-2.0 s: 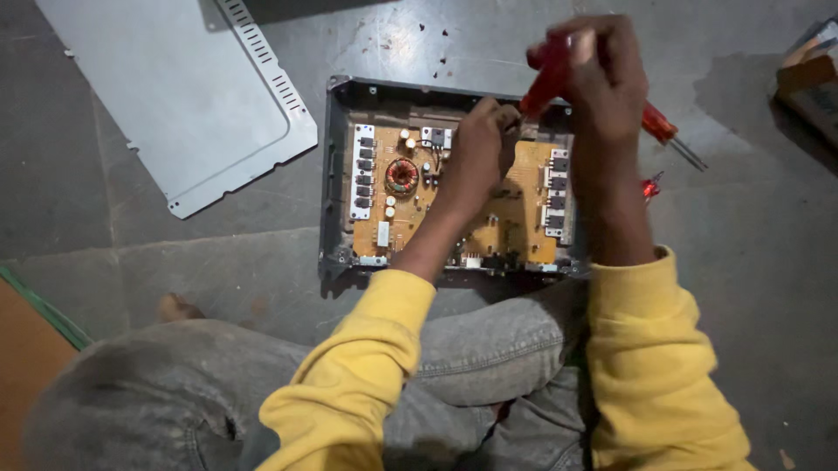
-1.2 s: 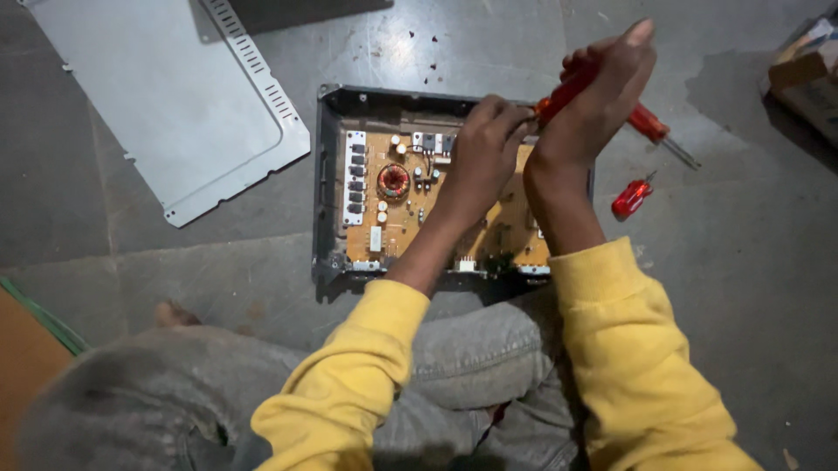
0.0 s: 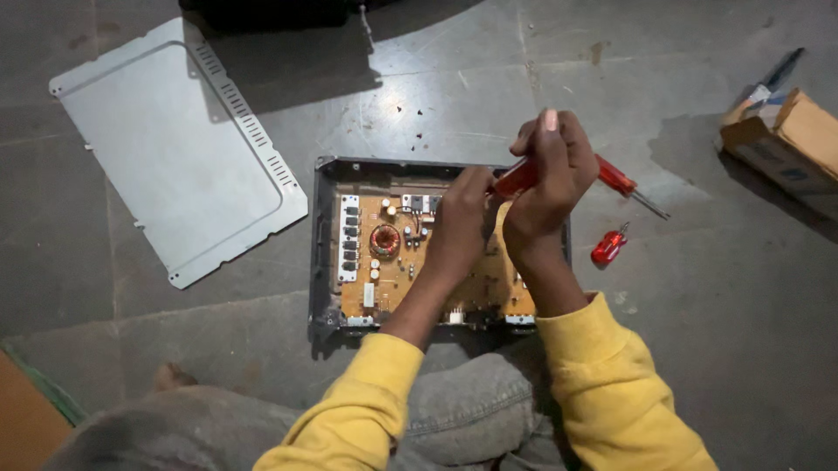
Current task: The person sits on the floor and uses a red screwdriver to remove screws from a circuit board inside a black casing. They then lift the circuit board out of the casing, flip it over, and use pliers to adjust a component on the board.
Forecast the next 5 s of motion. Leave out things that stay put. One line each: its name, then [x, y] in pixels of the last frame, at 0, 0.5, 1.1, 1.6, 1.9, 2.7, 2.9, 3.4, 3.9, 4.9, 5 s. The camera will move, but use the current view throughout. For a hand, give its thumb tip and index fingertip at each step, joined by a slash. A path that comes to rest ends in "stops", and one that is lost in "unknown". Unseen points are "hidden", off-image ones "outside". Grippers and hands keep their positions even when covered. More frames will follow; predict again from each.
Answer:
large red-handled screwdriver: [516, 179] [522, 177] [533, 182] [534, 184] [529, 163] [516, 164] [549, 130] [541, 165] [532, 172] [526, 166] [524, 170]
left hand: [494, 198]/[491, 187] [498, 203]/[487, 192] [482, 213]/[492, 200] [484, 211]/[480, 200] [483, 214]/[482, 203] [479, 208]/[482, 200] [479, 210]/[481, 204] stops
right hand: [560, 115]/[530, 155] [574, 116]/[544, 145] [614, 113]/[569, 140] [608, 107]/[562, 153] [604, 100]/[543, 127] [545, 105]/[552, 108] [528, 106]/[559, 103] [563, 125]/[585, 118] [541, 135]/[563, 125] [536, 133]/[560, 113] [530, 135]/[563, 116]

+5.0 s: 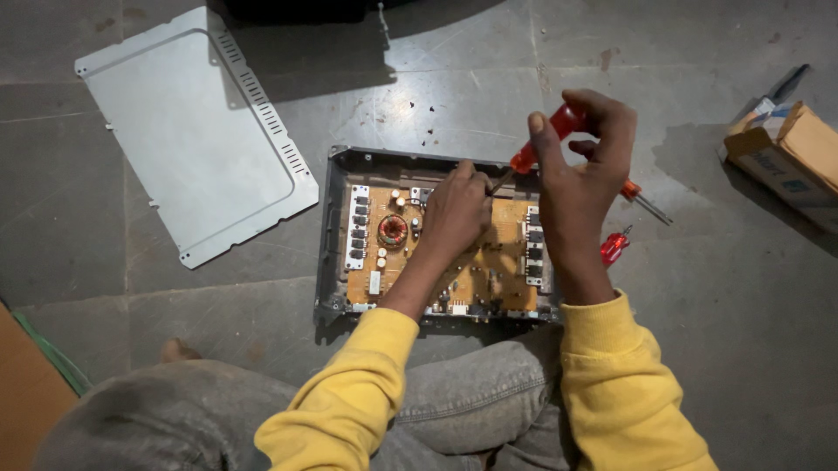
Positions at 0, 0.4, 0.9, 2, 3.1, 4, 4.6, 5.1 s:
large red-handled screwdriver: [528, 154] [530, 153] [528, 156] [527, 157] [548, 151] [536, 149] [564, 139] [480, 157]
left hand: [486, 200]/[482, 195] [487, 199]/[483, 192] [486, 196]/[484, 192] [478, 194]/[483, 190] [482, 196]/[484, 190] [476, 197]/[482, 192] [498, 180]/[486, 177] [478, 170]/[473, 173]
right hand: [535, 120]/[568, 101] [539, 119]/[570, 92] [539, 126]/[570, 94] [537, 125]/[568, 96] [530, 136]/[567, 118] [528, 130]/[556, 106] [600, 120]/[648, 113] [499, 140]/[542, 122]

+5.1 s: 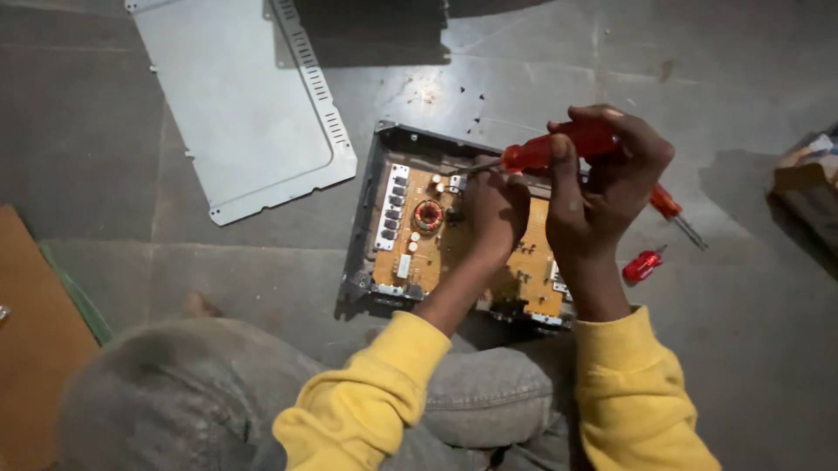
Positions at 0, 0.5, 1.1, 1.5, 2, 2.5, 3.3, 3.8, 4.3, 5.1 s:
large red-handled screwdriver: [534, 154] [507, 152] [501, 149] [509, 138] [508, 132] [502, 136] [503, 155] [516, 166] [507, 163] [508, 144]
left hand: [515, 167]/[508, 170] [523, 179]/[518, 187] [519, 176]/[514, 182] [519, 170]/[514, 173] [518, 170]/[513, 167] [516, 175]/[512, 167] [475, 166]/[473, 169] [476, 178]/[481, 168] [475, 179]/[483, 167] [464, 167]/[466, 171]
right hand: [556, 139]/[607, 126] [525, 133]/[560, 119] [517, 120]/[555, 105] [481, 125]/[536, 105] [490, 119]/[530, 94] [488, 120]/[517, 95] [526, 109]/[491, 149] [566, 108]/[519, 125] [572, 95]/[524, 118] [510, 122]/[515, 79]

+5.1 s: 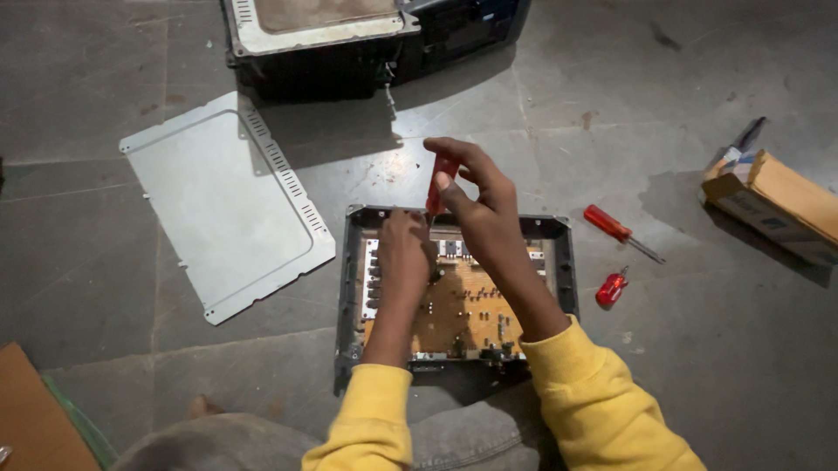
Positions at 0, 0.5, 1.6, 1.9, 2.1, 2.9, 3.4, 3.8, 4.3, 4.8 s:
large red-handled screwdriver: [437, 194] [434, 196] [423, 193] [428, 190] [432, 192] [429, 193] [436, 186] [444, 176] [420, 173] [380, 198]
left hand: [418, 219]/[421, 222] [421, 231]/[419, 230] [424, 232]/[421, 228] [423, 225]/[421, 226] [426, 227]/[422, 227] [422, 220]/[423, 234] [421, 220]/[416, 223] [413, 222]/[399, 212] [352, 170]/[376, 176] [341, 217]/[346, 203]
right hand: [435, 177]/[431, 145] [425, 186]/[435, 157] [438, 205]/[408, 153] [420, 203]/[414, 147] [426, 199]/[420, 146] [434, 202]/[420, 150] [435, 185]/[436, 143] [451, 175]/[458, 134] [426, 170]/[447, 127] [387, 192]/[376, 158]

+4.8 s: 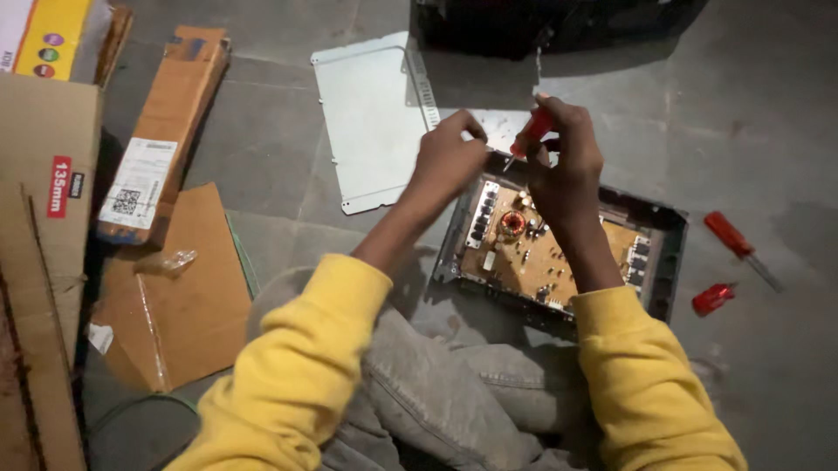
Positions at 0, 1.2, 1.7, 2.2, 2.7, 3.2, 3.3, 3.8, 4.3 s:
left hand: [479, 153]/[485, 143] [474, 167]/[493, 161] [473, 167]/[494, 164] [474, 169]/[493, 165] [507, 167]/[502, 158] [498, 166]/[504, 157] [505, 165]/[500, 162] [503, 175]/[497, 160] [509, 176]/[505, 160]
right hand: [534, 134]/[542, 92] [524, 133]/[543, 95] [524, 139]/[545, 98] [526, 138]/[543, 98] [498, 132]/[528, 97] [502, 144]/[514, 105] [504, 138]/[521, 102] [526, 128]/[532, 79] [528, 133]/[545, 94]

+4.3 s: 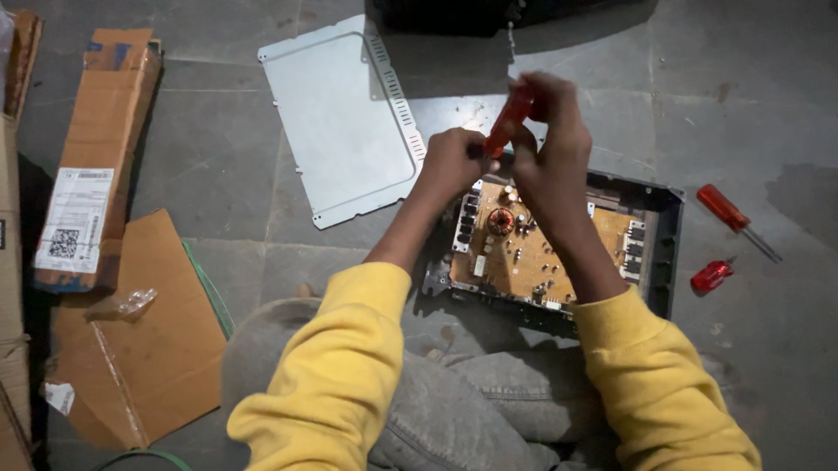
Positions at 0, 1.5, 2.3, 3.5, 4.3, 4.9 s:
large red-handled screwdriver: [505, 127] [510, 123] [515, 113] [534, 152] [510, 155] [492, 158]
left hand: [496, 166]/[490, 149] [467, 173]/[470, 170] [469, 166]/[476, 162] [492, 164]/[478, 167] [481, 150]/[481, 159] [473, 89]/[482, 82]
right hand: [513, 124]/[528, 80] [493, 148]/[501, 123] [501, 151]/[506, 124] [502, 179]/[512, 157] [485, 176]/[503, 157] [489, 188]/[495, 157]

